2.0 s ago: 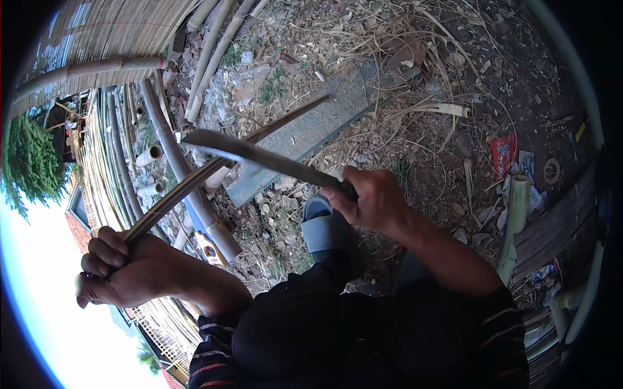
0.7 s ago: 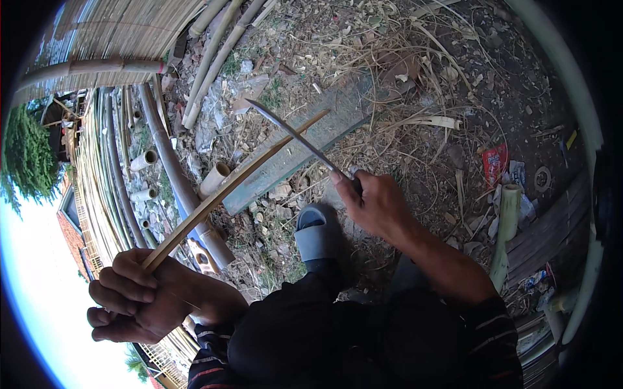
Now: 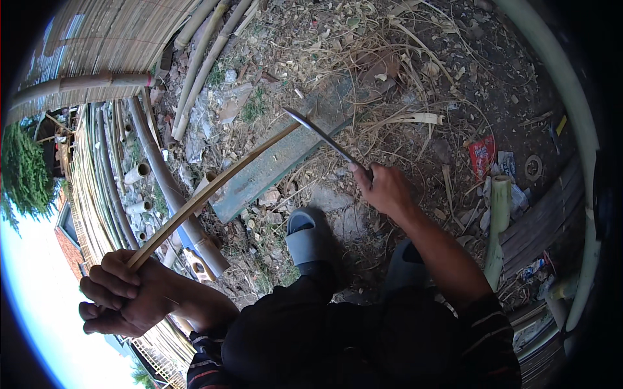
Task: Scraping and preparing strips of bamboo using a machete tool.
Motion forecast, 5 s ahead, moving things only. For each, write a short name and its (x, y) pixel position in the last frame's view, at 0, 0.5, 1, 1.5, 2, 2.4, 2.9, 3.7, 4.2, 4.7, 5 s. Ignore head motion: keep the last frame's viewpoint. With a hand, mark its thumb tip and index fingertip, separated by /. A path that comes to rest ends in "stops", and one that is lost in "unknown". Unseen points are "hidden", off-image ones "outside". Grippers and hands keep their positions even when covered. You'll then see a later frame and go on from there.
machete: (332, 143) (360, 152) (368, 153) (366, 147) (206, 204) (242, 200) (313, 152) (252, 175) (306, 137) (336, 136) (187, 246)
single bamboo strip: (214, 185) (234, 175) (237, 178) (164, 153) (195, 184) (189, 203) (200, 189) (203, 208) (204, 201) (193, 193) (176, 205)
left hand: (89, 334)/(104, 315) (161, 237)/(173, 241) (277, 151)/(263, 134) (72, 181)/(102, 163) unknown
right hand: (350, 178)/(372, 186) (384, 173)/(392, 200) (391, 172)/(399, 197) (381, 190)/(392, 199) (271, 250)/(314, 239) (300, 224)/(329, 218) (344, 178)/(363, 190) (291, 221)/(325, 221) (331, 165)/(354, 175) (355, 162)/(376, 177) (251, 253)/(291, 247)

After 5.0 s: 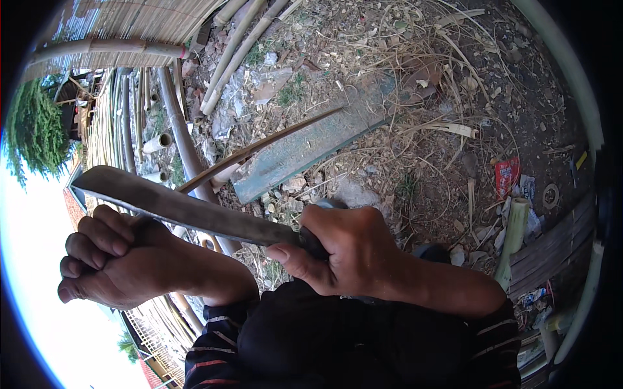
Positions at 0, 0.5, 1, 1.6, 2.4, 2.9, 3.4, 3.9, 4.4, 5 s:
machete: (214, 219) (269, 160) (348, 131) (285, 182) (370, 131) (396, 138) (396, 137) (393, 136) stops
single bamboo strip: (209, 173) (222, 166) (225, 156) (256, 196) (262, 182) (228, 159) (237, 174) (216, 162) (259, 180) (280, 157)
left hand: (62, 294)/(84, 266) (65, 266)/(87, 256) (66, 251)/(86, 239) (109, 364)/(139, 366) (95, 325)/(100, 337) (127, 204)/(141, 192) (159, 222)/(172, 212) (128, 217)/(146, 200) (200, 212)/(196, 227) (289, 148)/(290, 136)
right hand: (286, 235)/(326, 234) (312, 198)/(342, 204) (370, 159)/(388, 176) (348, 221)/(378, 226) (386, 164)/(402, 181) (415, 156)/(418, 176) (416, 155)/(414, 170) (416, 155)/(414, 175) (415, 155)/(416, 180) (411, 154)/(417, 182)

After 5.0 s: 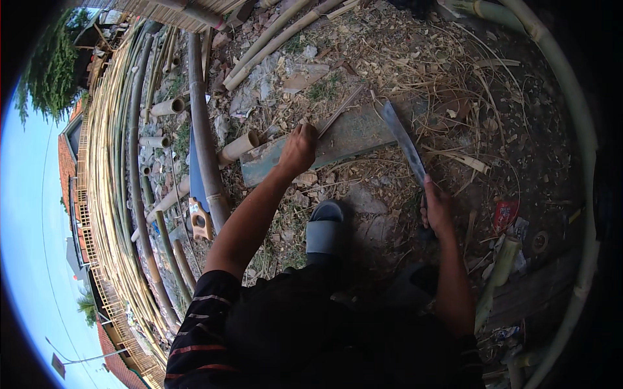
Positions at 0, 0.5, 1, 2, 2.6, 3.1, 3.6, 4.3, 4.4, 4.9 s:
machete: (413, 159) (414, 158) (411, 159) (329, 132) (366, 145) (316, 166) (340, 161) (427, 168) stops
single bamboo strip: (302, 148) (270, 85) (265, 85) (257, 117) (260, 118) (297, 171) (304, 161) (399, 187) (399, 177) (526, 303)
left hand: (313, 141)/(317, 130) (272, 78)/(286, 79) (174, 81)/(210, 47) (162, 117)/(180, 120) (151, 124)/(182, 121) (154, 226)/(240, 208) (147, 220)/(230, 206) (289, 56)/(320, 79) (313, 56)/(358, 78) (360, 135)/(391, 147)
right hand: (429, 177)/(427, 204) (430, 177)/(428, 205) (427, 182)/(422, 209) (356, 166)/(367, 183) (386, 177)/(397, 193) (372, 203)/(386, 216) (382, 201)/(387, 220) (414, 263)/(431, 234) (416, 262)/(428, 241) (512, 307)/(505, 304)

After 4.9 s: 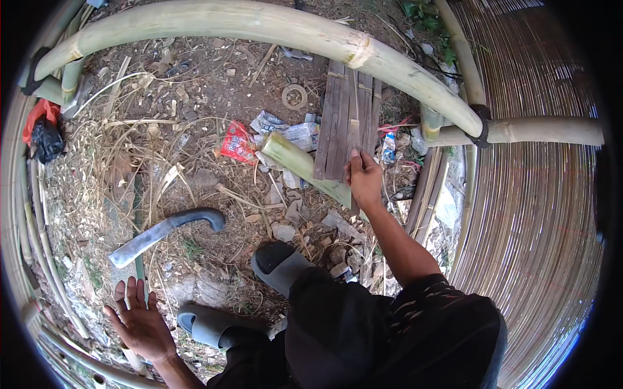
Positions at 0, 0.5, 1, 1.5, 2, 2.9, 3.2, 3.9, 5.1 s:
single bamboo strip: (354, 131) (248, 248) (230, 191) (347, 127) (355, 122) hidden hidden hidden hidden
bundle of bamboo slats: (341, 119) (341, 119) (341, 119) (341, 119) (341, 119) (363, 116) (351, 168) (429, 262) (453, 208)
left hand: (106, 312)/(120, 284) (219, 287)/(185, 256) (242, 261)/(244, 246) (196, 250)/(195, 235) (178, 260)/(179, 249) (163, 285)/(166, 276) (177, 263)/(181, 256) (269, 275)/(268, 273) (239, 296)/(237, 292)
right hand: (349, 153)/(345, 158) (320, 229)/(305, 213) (262, 246)/(268, 203) (344, 146)/(345, 143) (350, 125)/(389, 129) (353, 147)/(366, 145) (347, 220)/(369, 209) (397, 320)/(418, 313) (434, 239)/(444, 238)

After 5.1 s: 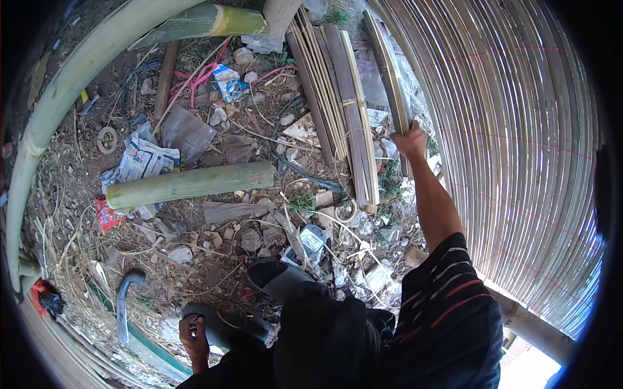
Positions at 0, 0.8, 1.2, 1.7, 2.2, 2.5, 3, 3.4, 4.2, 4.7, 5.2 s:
machete: (122, 300) (122, 300) (122, 300) (122, 300) (122, 300) (122, 300) (122, 300) (122, 300) (124, 307) (118, 332) (98, 301)
bundle of bamboo slats: (391, 83) (365, 44) (365, 42) (355, 48) (355, 48) hidden hidden hidden hidden hidden hidden
green wooden plank: (131, 336) (131, 336) (131, 336) (131, 336) (131, 336) (131, 336) (131, 336) (131, 336) (131, 336) (147, 364) outside
left hand: (199, 320)/(197, 318) (193, 333)/(192, 330) (195, 333)/(193, 331) (188, 321)/(188, 319) (190, 312)/(191, 314) (194, 313)/(193, 316) (193, 313)/(191, 315) (191, 313)/(190, 315) (176, 355)/(152, 365) (183, 376)/(156, 381) outside
right hand: (394, 133)/(409, 123) (363, 76)/(385, 67) (365, 84)/(381, 60) (377, 72)/(395, 56) (298, 223)/(300, 202) (98, 319)/(69, 302) (169, 313)/(152, 284) (163, 327)/(144, 298) (136, 289)/(113, 280) (128, 308)/(109, 311) (119, 285)/(95, 274)

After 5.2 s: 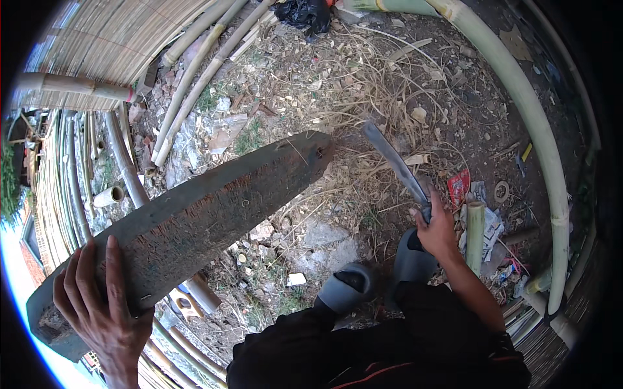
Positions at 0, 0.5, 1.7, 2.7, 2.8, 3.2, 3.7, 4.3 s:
machete: (401, 170) (408, 176) (466, 183) stops
green wooden plank: (200, 224) (176, 133) (210, 114) stops
tangle of bamboo shavings: (380, 131) (380, 131) (380, 131) (360, 151) (360, 165) (358, 173) (305, 180) (319, 196)
left hand: (135, 288)/(109, 241) (147, 227)/(104, 185) (294, 175)/(265, 163) (324, 125)/(308, 123) (329, 138)/(318, 137) (318, 188)/(314, 186) (223, 195)/(210, 187) (289, 182)/(295, 172)
right hand: (418, 210)/(434, 180) (421, 217)/(434, 195) (431, 64)/(438, 46) (382, 175)/(392, 118) (378, 201)/(386, 138) (391, 164)/(375, 143) (317, 156)/(298, 154) (334, 190)/(330, 187)

